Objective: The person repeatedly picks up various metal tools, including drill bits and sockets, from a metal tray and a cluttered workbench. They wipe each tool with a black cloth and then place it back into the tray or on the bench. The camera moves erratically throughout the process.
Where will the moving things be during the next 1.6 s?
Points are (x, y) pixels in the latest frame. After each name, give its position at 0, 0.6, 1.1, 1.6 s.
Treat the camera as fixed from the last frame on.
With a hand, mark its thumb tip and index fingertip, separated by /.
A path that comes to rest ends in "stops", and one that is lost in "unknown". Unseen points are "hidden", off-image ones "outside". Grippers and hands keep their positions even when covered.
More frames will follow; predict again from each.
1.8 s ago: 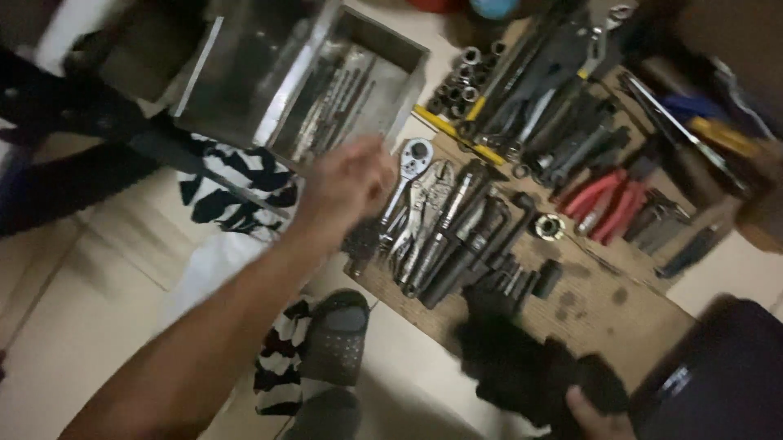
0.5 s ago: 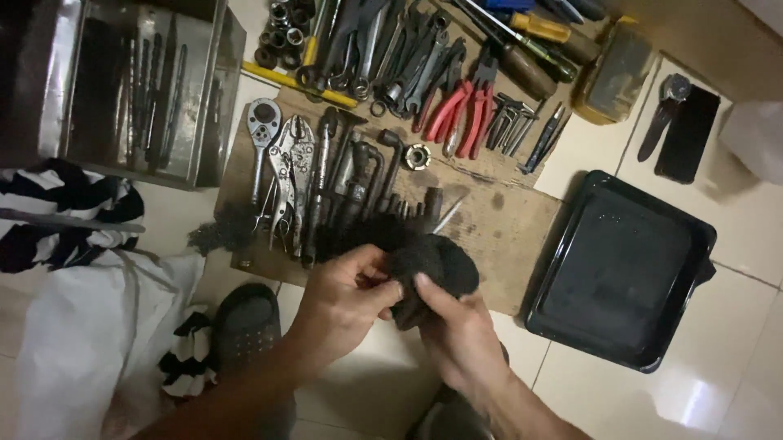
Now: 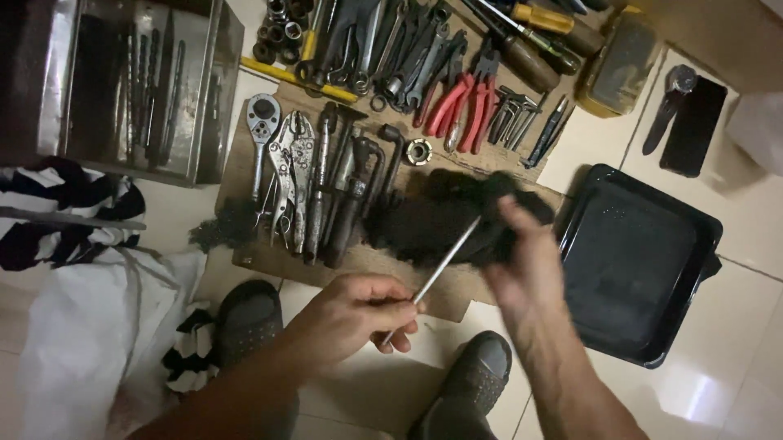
black cloth: (459, 222) (415, 236) (448, 231) (414, 256)
silver drill bit: (438, 271) (420, 272) (428, 286) (435, 244)
left hand: (413, 308)/(418, 320) (419, 300)/(410, 302) (417, 310)/(428, 317) (415, 301)/(412, 303)
right hand: (500, 202)/(500, 196) (438, 233)/(443, 231) (484, 221)/(482, 213) (420, 265)/(426, 265)

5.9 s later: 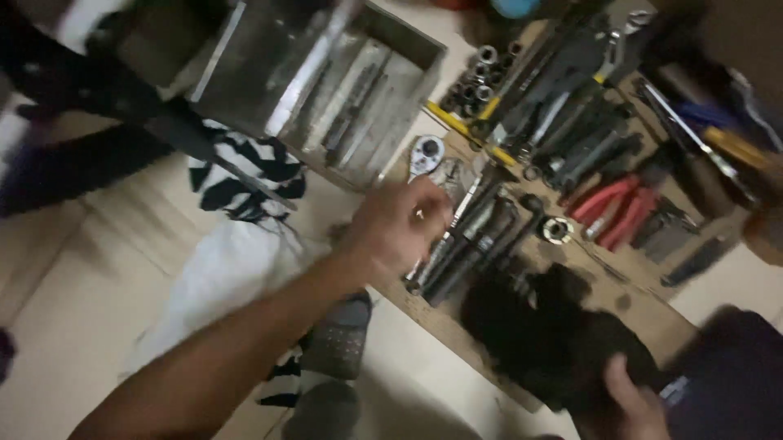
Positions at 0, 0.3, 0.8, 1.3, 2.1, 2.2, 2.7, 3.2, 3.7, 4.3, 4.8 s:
black cloth: (557, 342) (530, 312) (575, 285) (562, 316) (610, 315) (601, 322) (610, 322) (611, 315) (584, 335) (595, 333) (610, 323)
long twisted drill bit: (443, 189) (575, 287) (559, 319) (592, 287) (552, 332) (544, 333) (553, 336) (558, 338) (604, 302) (548, 352) (566, 365)
left hand: (441, 208)/(439, 214) (501, 327)/(489, 327) (544, 343)/(545, 350) (531, 342)/(517, 348) (521, 370)/(512, 385) (519, 363)/(511, 361) (519, 374)/(514, 375) (523, 379)/(513, 381) (532, 365)/(525, 370) (529, 377)/(512, 378) (534, 401)/(528, 419)
right hand: (607, 349)/(579, 323) (541, 322)/(539, 315) (618, 280)/(609, 268) (564, 302)/(559, 300) (621, 304)/(621, 296) (596, 316)/(592, 305) (633, 307)/(629, 311) (635, 306)/(637, 308) (581, 333)/(586, 336) (602, 330)/(600, 323) (639, 311)/(642, 312)

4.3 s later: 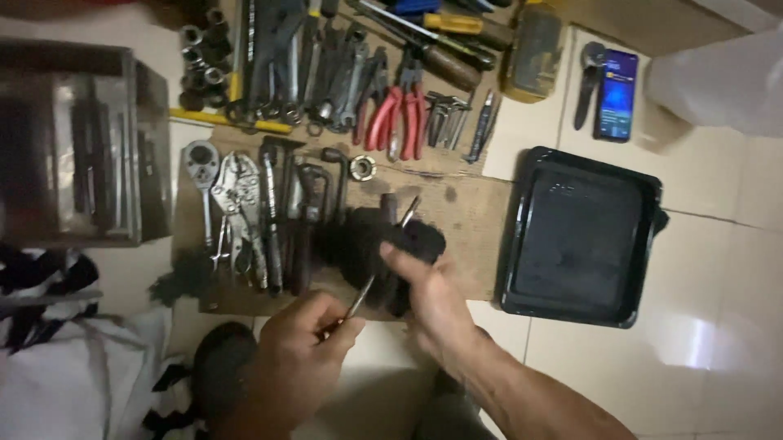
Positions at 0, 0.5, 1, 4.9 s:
black cloth: (379, 254) (390, 238) (394, 252) hidden
long twisted drill bit: (366, 290) (374, 294) (342, 241) hidden
left hand: (359, 321)/(346, 332) (360, 342)/(365, 359) (328, 341)/(327, 325) (52, 180)/(64, 178)
right hand: (380, 249)/(382, 242) (402, 215)/(407, 213) (405, 255)/(401, 255) unknown

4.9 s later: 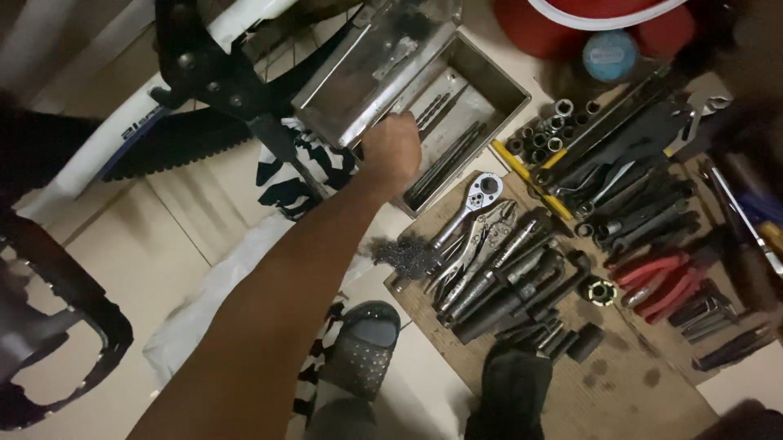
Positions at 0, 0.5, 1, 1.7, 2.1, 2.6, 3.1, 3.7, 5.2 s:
black cloth: hidden hidden (566, 422) (628, 414) (616, 404) (639, 406) (635, 406) (621, 392) (641, 421)
thin dark drill bit: (428, 110) (433, 118) (516, 167) (672, 402) (636, 412) (618, 434) (625, 429) (614, 416) outside
left hand: (406, 139)/(409, 141) (410, 145)/(407, 146) (492, 198)/(489, 206) (595, 427)/(583, 439) (599, 423)/outside (617, 431)/outside outside (606, 438)/(589, 432) (618, 436)/outside

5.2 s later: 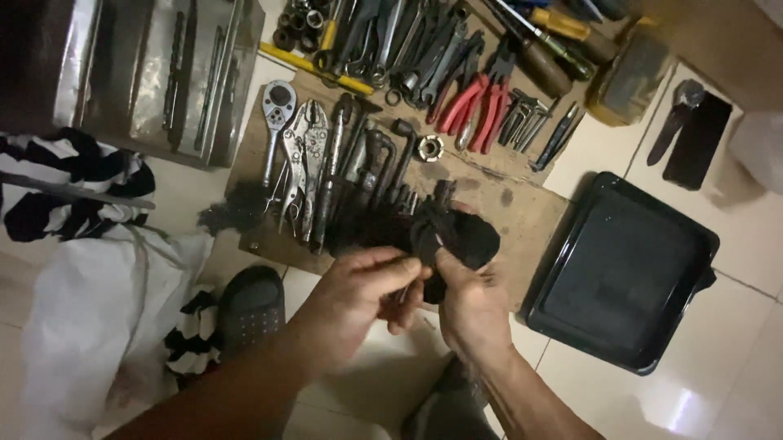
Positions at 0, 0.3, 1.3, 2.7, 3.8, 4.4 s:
black cloth: (434, 242) (436, 228) (453, 226) (452, 233) (465, 230) (461, 229)
thin dark drill bit: (414, 279) (416, 262) (429, 261) (430, 272) (444, 262) (432, 268)
left hand: (421, 266)/(425, 288) (417, 275)/(399, 278) (422, 270)/(430, 293) (426, 290)/(432, 301) (426, 293)/(428, 290) (422, 299)/(415, 303)
right hand: (432, 239)/(428, 248) (438, 225)/(444, 209) (459, 222)/(470, 217) (456, 225)/(461, 220) (471, 217)/(503, 252) (460, 220)/(486, 237)

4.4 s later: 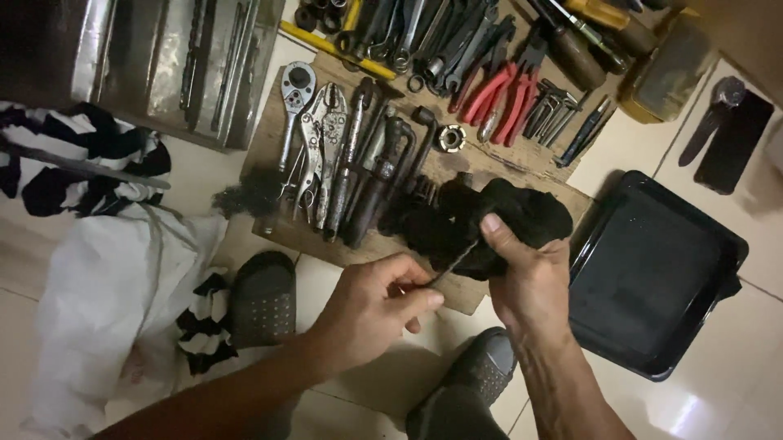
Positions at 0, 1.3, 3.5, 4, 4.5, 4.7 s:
black cloth: (487, 226) (462, 242) hidden hidden (414, 287) (402, 290)
thin dark drill bit: (453, 265) (447, 249) hidden hidden hidden hidden
left hand: (441, 297)/(433, 301) (440, 265)/(426, 262) (197, 60)/(203, 68) (165, 65)/(163, 62) (176, 77)/(172, 79) (185, 90)/(183, 87)
right hand: (486, 216)/(513, 235) (458, 243)/(473, 243) unknown

